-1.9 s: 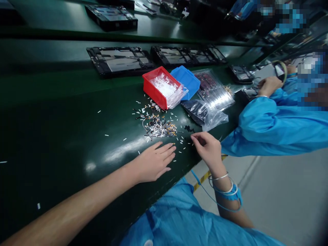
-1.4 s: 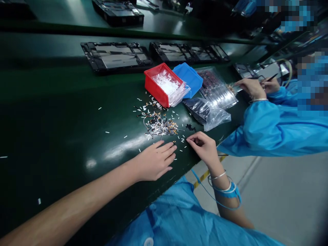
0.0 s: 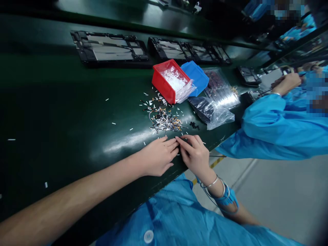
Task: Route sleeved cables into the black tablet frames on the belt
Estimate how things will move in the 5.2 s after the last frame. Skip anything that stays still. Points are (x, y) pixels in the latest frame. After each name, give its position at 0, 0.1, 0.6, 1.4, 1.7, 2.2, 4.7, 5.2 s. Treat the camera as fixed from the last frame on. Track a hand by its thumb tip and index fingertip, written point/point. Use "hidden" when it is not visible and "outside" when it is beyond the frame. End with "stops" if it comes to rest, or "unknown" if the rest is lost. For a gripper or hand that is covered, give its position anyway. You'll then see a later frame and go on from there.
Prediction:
black tablet frame with silver panels: (110, 47) (110, 47) (110, 47) (110, 47) (110, 47) (110, 47) hidden (119, 41)
thin black sleeved cable: hidden hidden (178, 144) (175, 136) (170, 124) (149, 109) (185, 96) (181, 101)
left hand: (174, 165)/(178, 149) (173, 165)/(178, 149) (169, 139)/(178, 142) (174, 140)/(174, 147) (165, 128)/(174, 130) (149, 111)/(151, 98) unknown
right hand: (182, 144)/(174, 137) (182, 144)/(173, 138) (181, 145)/(178, 145) (179, 139)/(175, 140) (174, 124)/(171, 128) (156, 106)/(153, 108) (193, 98)/(185, 103) (188, 98)/(181, 103)

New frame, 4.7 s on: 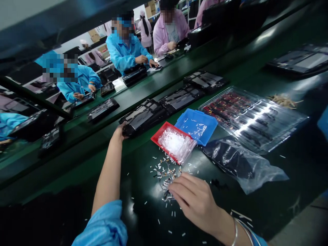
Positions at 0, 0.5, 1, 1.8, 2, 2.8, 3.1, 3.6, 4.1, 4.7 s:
black tablet frame with silver panels: hidden (128, 133) (123, 239) (140, 237) stops
thin black sleeved cable: (166, 184) (165, 188) (161, 195) outside outside outside outside outside outside outside
right hand: (174, 185)/(167, 193) (171, 183)/(167, 189) (160, 189)/(163, 185) outside outside (102, 243)/(105, 242) (104, 240)/(107, 240) (107, 237)/(108, 239) (106, 232)/(107, 235) (112, 230)/(115, 228)

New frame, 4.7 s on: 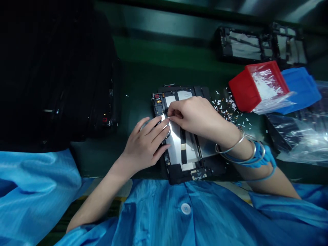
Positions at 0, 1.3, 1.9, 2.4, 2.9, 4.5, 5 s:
black tablet frame with silver panels: (183, 135) (186, 136) (168, 133) hidden hidden (129, 4) (129, 4)
black tablet frame with silver panels: hidden hidden hidden (214, 122) (215, 116) (194, 127) (191, 150)
thin black sleeved cable: (169, 126) (169, 131) (160, 128) hidden hidden hidden hidden
left hand: (169, 142)/(171, 129) (169, 140)/(172, 124) (165, 172)/(169, 150) unknown
right hand: (174, 115)/(170, 116) (207, 94)/(205, 93) (203, 151)/(211, 143) (254, 119)/(248, 101) (263, 124)/(245, 119) (224, 118)/(213, 113) (223, 151)/(219, 135)

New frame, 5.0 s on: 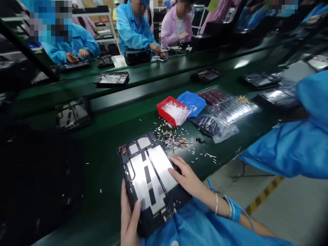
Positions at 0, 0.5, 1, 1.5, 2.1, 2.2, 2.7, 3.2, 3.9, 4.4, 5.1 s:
black tablet frame with silver panels: (151, 179) (148, 165) stops
thin black sleeved cable: hidden hidden hidden (179, 149) (184, 154) (184, 153) (184, 153) (183, 153) (182, 151) (181, 149) (181, 149)
left hand: (134, 192)/(123, 177) (170, 157)/(177, 150) (192, 172)/(192, 155) (201, 187)/(192, 163) (206, 194)/(200, 170) (208, 196)/(199, 169) (206, 190)/(196, 167) (205, 189)/(196, 166) (196, 177)/(194, 163) (199, 175)/(191, 158) (198, 175)/(191, 159)
right hand: (168, 167)/(162, 155) (189, 143)/(189, 147) (190, 157)/(191, 161) (202, 142)/(202, 144) (203, 148)/(202, 150) (203, 147)/(201, 149) (193, 153)/(193, 156) (194, 156)/(190, 155) (193, 152)/(186, 148) (204, 144)/(201, 143) (202, 144)/(202, 146)

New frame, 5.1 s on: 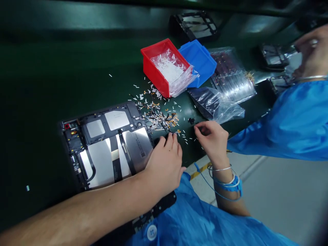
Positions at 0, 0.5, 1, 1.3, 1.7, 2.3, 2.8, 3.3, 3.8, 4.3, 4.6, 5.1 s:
thin black sleeved cable: (168, 129) (168, 128) (169, 129) (168, 129) (171, 130) (173, 132) (174, 130) (171, 130) (175, 130) (183, 141) (181, 139) (148, 109)
left hand: (184, 165)/(178, 142) (183, 165)/(178, 143) (184, 165)/(179, 143) (184, 165)/(179, 143) (184, 165)/(179, 141) (184, 164)/(180, 141) (183, 164)/(179, 140) (181, 162)/(177, 140) (180, 163)/(176, 139) (179, 151)/(180, 135) (182, 144)/(186, 127) (146, 105)/(149, 123)
right hand: (196, 126)/(194, 129) (190, 129)/(186, 130) (192, 130)/(189, 130) (187, 131)/(186, 132) (181, 131)/(179, 133) (186, 136)/(181, 132) (187, 138)/(182, 132) (193, 136)/(190, 135) (188, 137)/(183, 135) (183, 150)/(182, 154) (196, 143)/(195, 147) (161, 106)/(151, 109)

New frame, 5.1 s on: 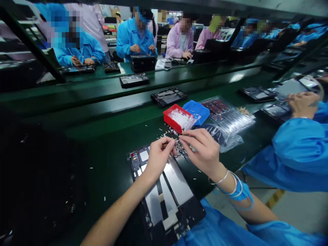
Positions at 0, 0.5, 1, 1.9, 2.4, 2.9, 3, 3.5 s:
thin black sleeved cable: (177, 141) (168, 135) (163, 134) (161, 145) (141, 189) (140, 186) (141, 186) (143, 183)
left hand: (176, 139)/(177, 147) (168, 137)/(173, 137) (164, 133)/(162, 128) (161, 146)/(163, 131) (126, 221)/(130, 202) (137, 215)/(139, 197) (137, 214)/(139, 198) (145, 214)/(145, 191)
right hand: (182, 139)/(178, 141) (170, 133)/(169, 136) (169, 129)/(166, 131) (165, 144)/(161, 146) (140, 182)/(137, 173) (139, 177)/(140, 175) (140, 175)/(142, 174) (140, 172)/(144, 173)

